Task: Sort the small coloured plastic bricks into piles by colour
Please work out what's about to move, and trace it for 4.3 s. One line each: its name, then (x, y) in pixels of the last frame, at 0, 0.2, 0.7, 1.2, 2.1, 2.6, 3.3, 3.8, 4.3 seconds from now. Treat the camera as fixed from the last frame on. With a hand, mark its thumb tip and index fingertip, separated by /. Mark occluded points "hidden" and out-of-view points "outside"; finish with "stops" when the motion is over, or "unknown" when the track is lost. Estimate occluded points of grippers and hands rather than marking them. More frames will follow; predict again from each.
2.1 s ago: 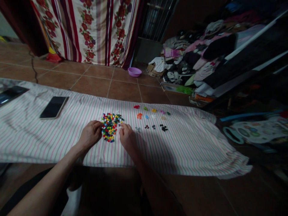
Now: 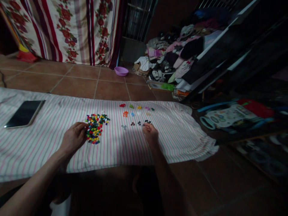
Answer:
left hand: (85, 128)/(88, 127) (84, 128)/(88, 127) (83, 129)/(88, 128) (83, 129)/(87, 128) (89, 143)/(85, 135) (88, 139)/(87, 137) (87, 136)/(88, 138) (88, 141)/(90, 139) (89, 139)/(92, 140)
right hand: (144, 127)/(143, 125) (144, 126)/(143, 124) (143, 125)/(141, 122) (145, 125)/(144, 122) (100, 144)/(97, 142) (100, 141)/(97, 141) (103, 141)/(98, 140) (107, 139)/(103, 138) (107, 140)/(103, 139)

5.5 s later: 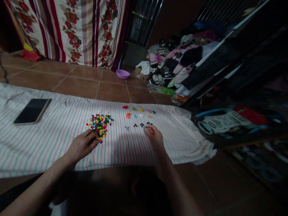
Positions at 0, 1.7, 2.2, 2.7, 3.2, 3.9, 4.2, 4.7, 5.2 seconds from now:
small green brick: (146, 128) (156, 112) hidden hidden hidden hidden hidden hidden hidden
small dark purple brick: (101, 142) (101, 142) (101, 142) (101, 142) (104, 142) (105, 141) (105, 142) (107, 141) (107, 141)
left hand: (99, 140)/(97, 138) (98, 140)/(99, 139) (95, 137)/(98, 138) (92, 136)/(96, 137) (90, 134)/(93, 136) (91, 133)/(93, 135) (91, 133)/(93, 135) stops
right hand: (147, 129)/(145, 127) (158, 113)/(156, 111) (139, 118)/(137, 116) (101, 144)/(103, 141) (105, 142)/(102, 142) (106, 141)/(103, 140) (108, 143)/(104, 141) (109, 143)/(105, 142) (110, 142)/(106, 141)

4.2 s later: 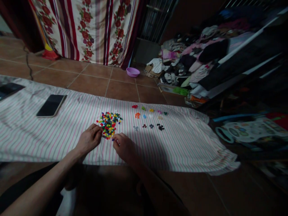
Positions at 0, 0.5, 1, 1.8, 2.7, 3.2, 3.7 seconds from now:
small dark purple brick: (113, 140) (115, 140) (116, 139) (130, 124) (134, 116) hidden hidden
left hand: (101, 130)/(103, 132) (100, 130)/(102, 131) (100, 129)/(101, 130) (98, 127)/(100, 128) stops
right hand: (116, 142)/(112, 139) (117, 142)/(114, 140) (118, 141)/(115, 140) (131, 127)/(128, 125) (135, 117)/(132, 116) (133, 115)/(132, 115) (133, 115)/(131, 115)

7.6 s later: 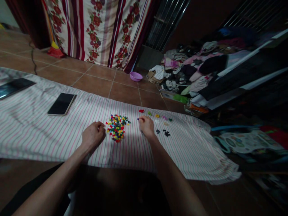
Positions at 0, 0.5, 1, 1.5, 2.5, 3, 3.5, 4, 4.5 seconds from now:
right hand: (141, 120)/(138, 119) (138, 119)/(135, 119) (138, 119)/(136, 119) (139, 119)/(136, 118) (166, 123)/(163, 122) (156, 123)/(153, 121) (158, 123)/(154, 122) (158, 123)/(155, 123) (152, 121)/(149, 119)

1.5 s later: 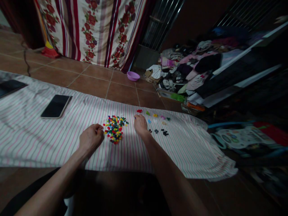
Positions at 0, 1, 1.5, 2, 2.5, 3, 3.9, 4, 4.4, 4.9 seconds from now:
right hand: (137, 119)/(134, 118) (164, 123)/(161, 122) (155, 122)/(151, 120) (156, 123)/(152, 122) (157, 123)/(153, 122) (150, 121)/(147, 119) (150, 122)/(146, 121) (150, 122)/(146, 121) (145, 120)/(143, 119) (142, 121)/(139, 121)

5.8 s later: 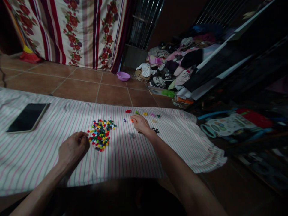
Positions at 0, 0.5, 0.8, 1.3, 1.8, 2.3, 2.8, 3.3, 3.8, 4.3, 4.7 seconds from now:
small dark brick: hidden hidden hidden hidden (108, 127) (109, 128) (119, 124) (127, 118) (125, 119) stops
right hand: (134, 119)/(130, 119) (134, 119)/(130, 118) (121, 130)/(118, 129) (108, 129)/(104, 128) (110, 130)/(106, 129) (110, 129)/(108, 129) (119, 123)/(120, 122) (129, 119)/(125, 118) (126, 120)/(123, 120) stops

